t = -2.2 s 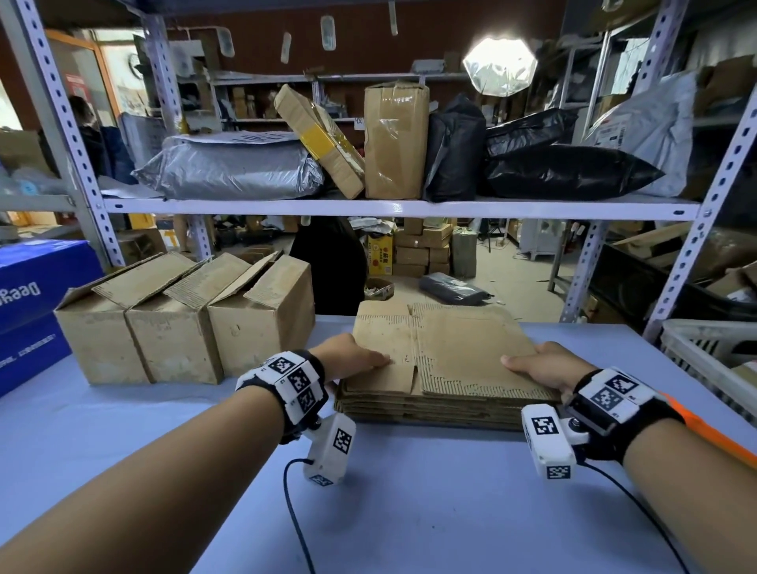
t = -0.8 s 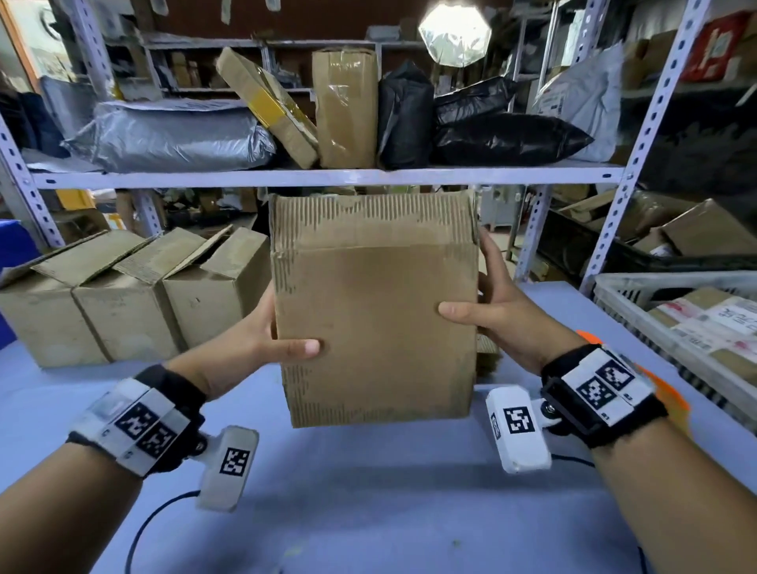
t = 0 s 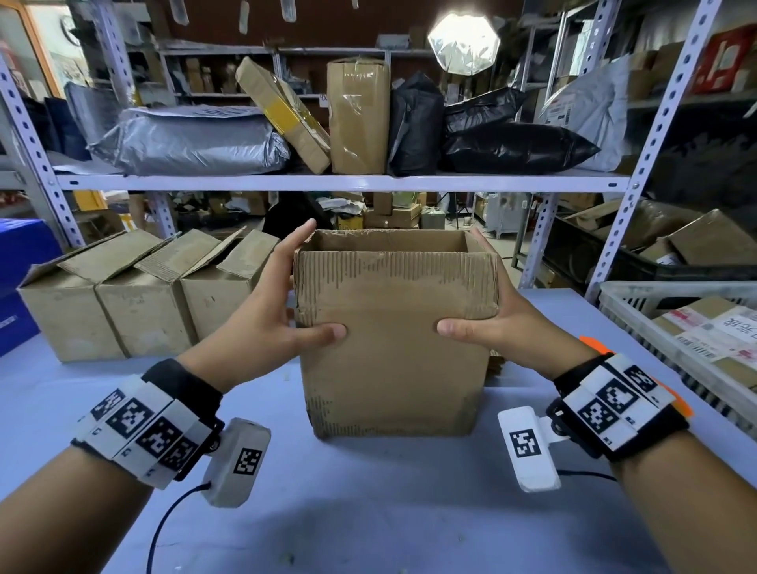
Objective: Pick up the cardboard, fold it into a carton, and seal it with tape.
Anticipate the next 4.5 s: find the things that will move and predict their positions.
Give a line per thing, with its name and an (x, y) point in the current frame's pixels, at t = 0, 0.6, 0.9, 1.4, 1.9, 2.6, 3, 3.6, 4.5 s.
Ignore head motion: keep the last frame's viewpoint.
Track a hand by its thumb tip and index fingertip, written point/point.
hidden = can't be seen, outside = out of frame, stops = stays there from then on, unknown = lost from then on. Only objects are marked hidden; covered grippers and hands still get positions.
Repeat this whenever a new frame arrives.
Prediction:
brown cardboard carton: (395, 337) (393, 339) (395, 340) (396, 345) (404, 365) (401, 376) (398, 390) (397, 392) (407, 401)
orange tape dispenser: (668, 396) (668, 396) (668, 396) (668, 396) (668, 396) (668, 396) (668, 396) (668, 396) (621, 410)
left hand: (344, 329)/(315, 224) (338, 301)/(323, 285) (335, 286)/(346, 270) (330, 278)/(318, 238) (334, 294)/(346, 276) (334, 293)/(349, 279) (335, 292)/(348, 279) (343, 289)/(348, 280) (426, 383)/(443, 288)
right hand: (434, 325)/(467, 227) (434, 330)/(439, 266) (454, 295)/(440, 268) (452, 276)/(434, 262) (465, 290)/(439, 280) (464, 300)/(435, 293) (464, 295)/(441, 298) (454, 294)/(444, 244) (584, 344)/(604, 317)

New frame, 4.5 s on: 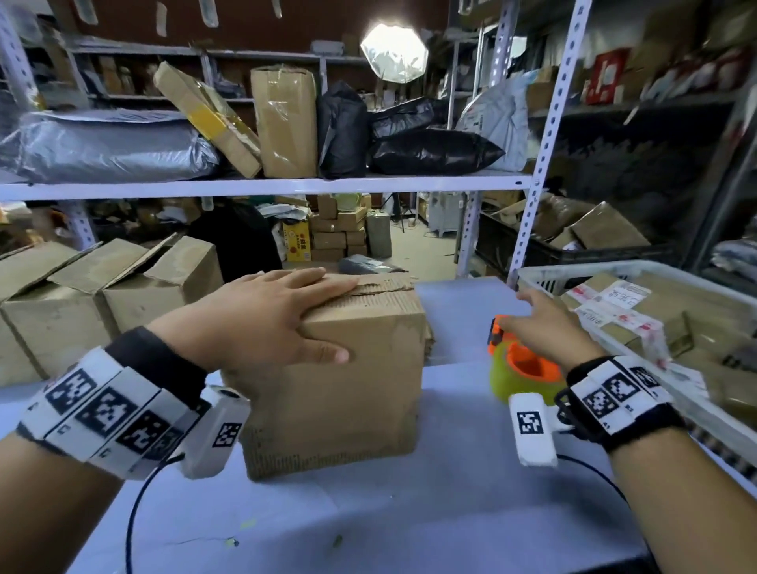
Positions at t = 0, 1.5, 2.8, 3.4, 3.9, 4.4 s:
orange tape dispenser: (523, 369) (378, 203) (363, 234) (362, 227) (358, 206) (383, 235)
left hand: (348, 357)/(364, 276) (289, 229)/(310, 235) (287, 212)/(291, 220) (278, 210)/(283, 209) (234, 190)/(238, 190) (178, 242)/(177, 246)
right hand: (495, 318)/(512, 295) (401, 196)/(376, 166) (364, 234)/(351, 193) (400, 217)/(356, 184) (403, 201)/(356, 157) (422, 219)/(375, 187)

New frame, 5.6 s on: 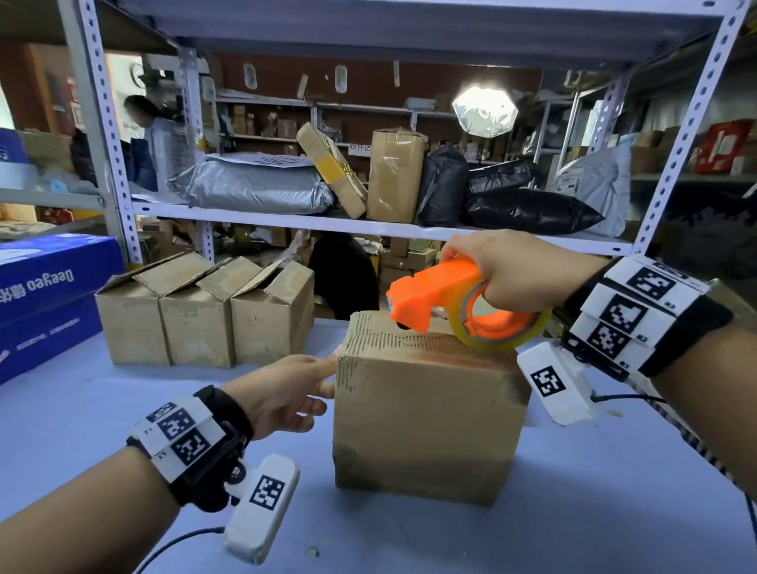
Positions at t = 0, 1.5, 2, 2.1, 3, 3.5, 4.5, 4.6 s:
orange tape dispenser: (471, 304) (500, 314) (515, 316) (518, 316) (649, 334) (672, 391) outside outside
left hand: (349, 360)/(350, 381) (426, 396)/(412, 317) (427, 400)/(414, 317) (427, 399)/(412, 319) (408, 395)/(397, 322) (416, 396)/(401, 303) (457, 404)/(448, 314) (454, 403)/(446, 312)
right hand: (486, 287)/(438, 264) (497, 283)/(442, 273) (511, 280)/(457, 276) (512, 279)/(460, 278) (610, 291)/(544, 277) (604, 352)/(540, 318) (641, 408)/(586, 355) (647, 424)/(592, 368)

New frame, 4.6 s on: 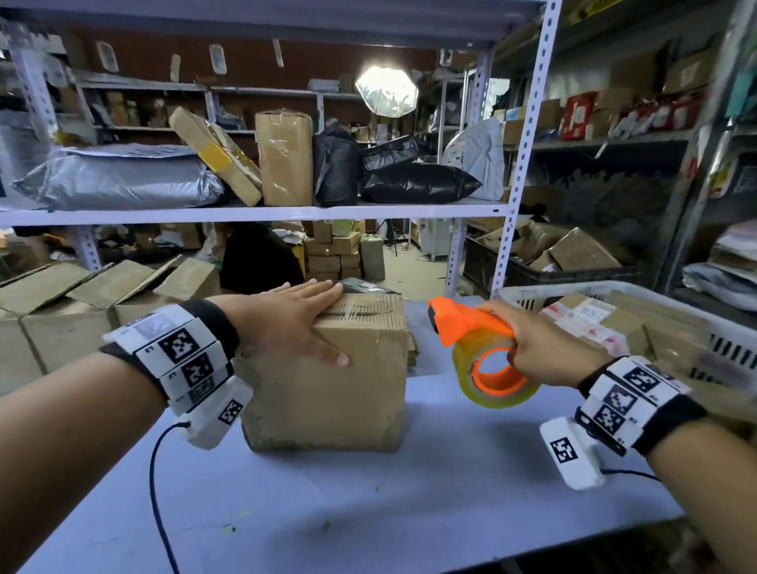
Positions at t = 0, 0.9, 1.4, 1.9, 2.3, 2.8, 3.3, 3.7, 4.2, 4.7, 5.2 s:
brown cardboard carton: (328, 376) (333, 379) (336, 377) (337, 376) (331, 380) (332, 374) (327, 374) (324, 377) (305, 304) (317, 349) (317, 348)
orange tape dispenser: (483, 350) (470, 381) (467, 398) (445, 383) stops
left hand: (347, 363)/(342, 284) (354, 361)/(346, 286) (357, 359)/(345, 284) (356, 359)/(345, 279) (342, 359)/(338, 280) (318, 300)/(314, 288) (283, 303)/(271, 280) (292, 309)/(273, 328) (189, 242)/(203, 254) (247, 369)/(232, 311) (260, 367)/(243, 311)
right hand: (513, 351)/(469, 313) (491, 357)/(453, 346) (490, 393)/(476, 393) (467, 336)/(476, 342) (320, 359)/(322, 288) (354, 339)/(346, 320) (378, 309)/(388, 305) (361, 311)/(366, 319) (410, 260)/(382, 247) (380, 352)/(390, 295) (380, 362)/(372, 317)

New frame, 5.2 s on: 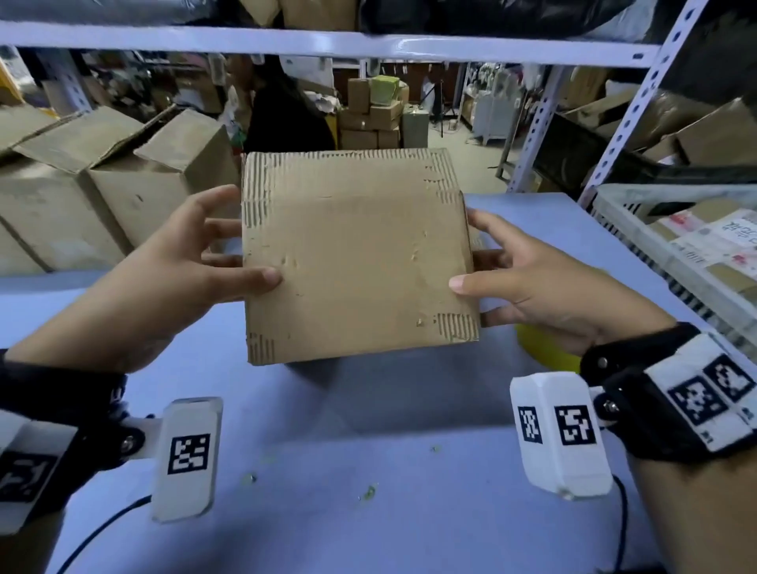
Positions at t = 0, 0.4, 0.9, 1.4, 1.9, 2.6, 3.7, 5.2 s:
brown cardboard carton: (358, 256) (367, 286) (375, 287) (369, 282) (372, 275) (375, 278) (377, 284) (334, 158)
left hand: (274, 281)/(249, 189) (285, 313)/(252, 178) (299, 273)/(270, 191) (290, 258)/(290, 212) (299, 248)/(286, 216) (313, 224)/(315, 225) (397, 282)/(380, 202) (287, 172)/(300, 186)
right hand: (449, 284)/(442, 214) (461, 331)/(460, 239) (439, 278)/(452, 178) (439, 291)/(419, 236) (427, 260)/(412, 236) (445, 217)/(431, 243) (410, 226)/(415, 220) unknown

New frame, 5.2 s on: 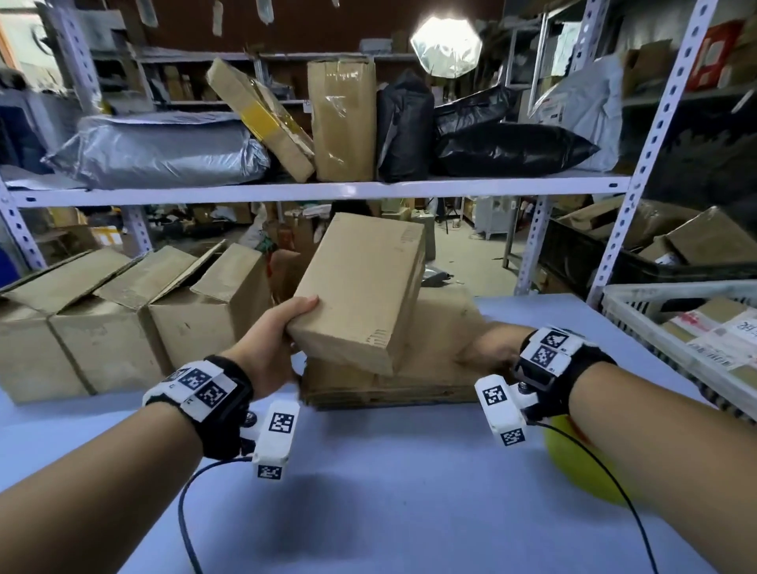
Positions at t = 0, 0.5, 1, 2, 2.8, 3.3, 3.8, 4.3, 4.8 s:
brown cardboard carton: (361, 290) (386, 280) (331, 290) (250, 308) (217, 312) stops
brown cardboard carton: (420, 349) (420, 349) (420, 349) (420, 349) (412, 338) (416, 340) (424, 323) (415, 280) (388, 306)
left hand: (320, 302)/(329, 309) (351, 272)/(340, 268) (334, 278)/(290, 272) (254, 300)/(253, 277) (344, 351)/(324, 364) (354, 354)/(343, 336) (362, 322)/(344, 302) (371, 283)/(323, 259) (320, 343)/(331, 275)

